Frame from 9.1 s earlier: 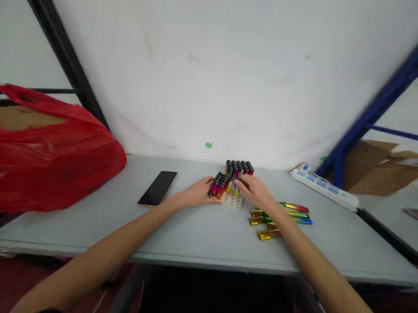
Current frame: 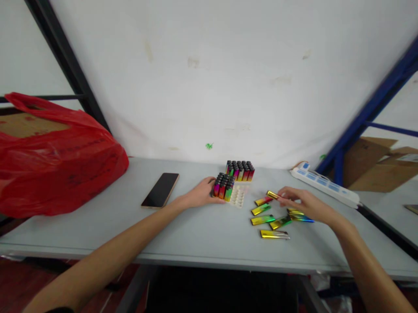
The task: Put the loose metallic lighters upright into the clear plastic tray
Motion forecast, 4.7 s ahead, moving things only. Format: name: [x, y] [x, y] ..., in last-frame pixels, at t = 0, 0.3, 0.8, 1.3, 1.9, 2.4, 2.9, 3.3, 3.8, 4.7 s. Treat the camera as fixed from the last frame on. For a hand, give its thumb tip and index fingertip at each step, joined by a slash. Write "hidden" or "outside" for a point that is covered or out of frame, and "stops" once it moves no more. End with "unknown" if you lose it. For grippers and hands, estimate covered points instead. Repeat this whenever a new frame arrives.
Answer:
red and gold lighter: [276, 197] [271, 176] [248, 178] [249, 180] [239, 184] stops
green and gold lighter: [261, 210] [261, 210] [261, 210] [261, 210] [261, 210] [261, 210] [261, 210] [260, 207] [250, 181] [253, 180]
right hand: [278, 201]/[275, 202] [268, 171]/[268, 176] [242, 173]/[249, 185] [240, 176]/[248, 187] [238, 181]/[243, 188] [235, 184]/[240, 189] [264, 200]/[263, 200] [265, 209]/[262, 205] [255, 180]/[253, 177] [244, 176]/[251, 187]

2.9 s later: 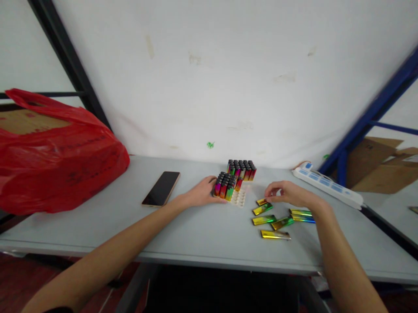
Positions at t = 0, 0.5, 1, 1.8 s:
green and gold lighter: [263, 209] [261, 207] [252, 180] [255, 179]
right hand: [266, 200]/[265, 200] [266, 209]/[263, 205] [257, 179]/[254, 177] [246, 175]/[252, 186]

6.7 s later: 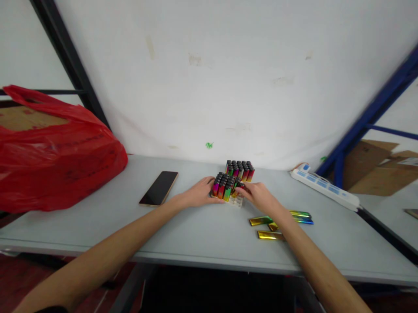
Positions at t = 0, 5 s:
green and gold lighter: [261, 221] [237, 190]

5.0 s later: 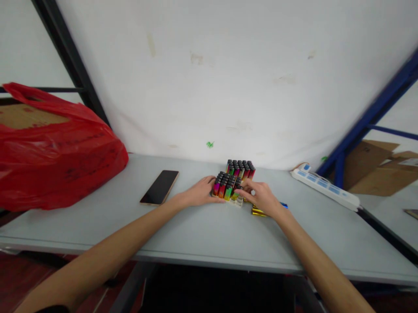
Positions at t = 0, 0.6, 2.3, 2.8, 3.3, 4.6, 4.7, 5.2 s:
green and gold lighter: hidden [255, 201] [254, 185] [253, 186] [244, 196] [232, 196] stops
blue and gold lighter: [283, 205] [283, 205] [283, 205] [283, 205] [283, 205] [283, 205] [276, 202] [269, 168]
right hand: [235, 191]/[241, 193] [254, 191]/[257, 194] [244, 181]/[249, 192] [244, 184]/[250, 193] [241, 189]/[247, 196] [275, 201]/[278, 200] [277, 206]/[280, 204] [269, 162]/[270, 168]

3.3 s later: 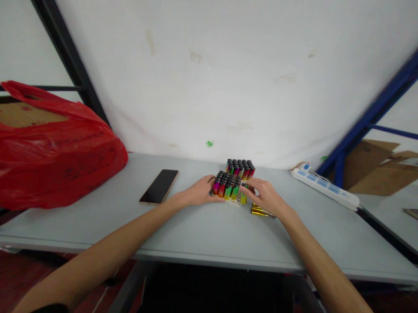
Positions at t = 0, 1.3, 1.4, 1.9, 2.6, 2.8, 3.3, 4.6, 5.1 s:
green and gold lighter: [244, 196] [232, 195] stops
blue and gold lighter: [280, 204] [280, 204] [276, 202] [270, 168] [259, 179] [258, 181] [246, 187] [242, 187] [242, 187]
green and gold lighter: [257, 207] [257, 207] [257, 207] [257, 207] [257, 207] [257, 207] [257, 207] [263, 193] [259, 182]
right hand: [241, 188]/[247, 195] [275, 201]/[278, 200] [277, 205]/[280, 204] [269, 162]/[270, 168] [249, 175]/[256, 186] [247, 177]/[251, 188] [243, 181]/[249, 191] [258, 195]/[261, 195] [253, 177]/[255, 185]

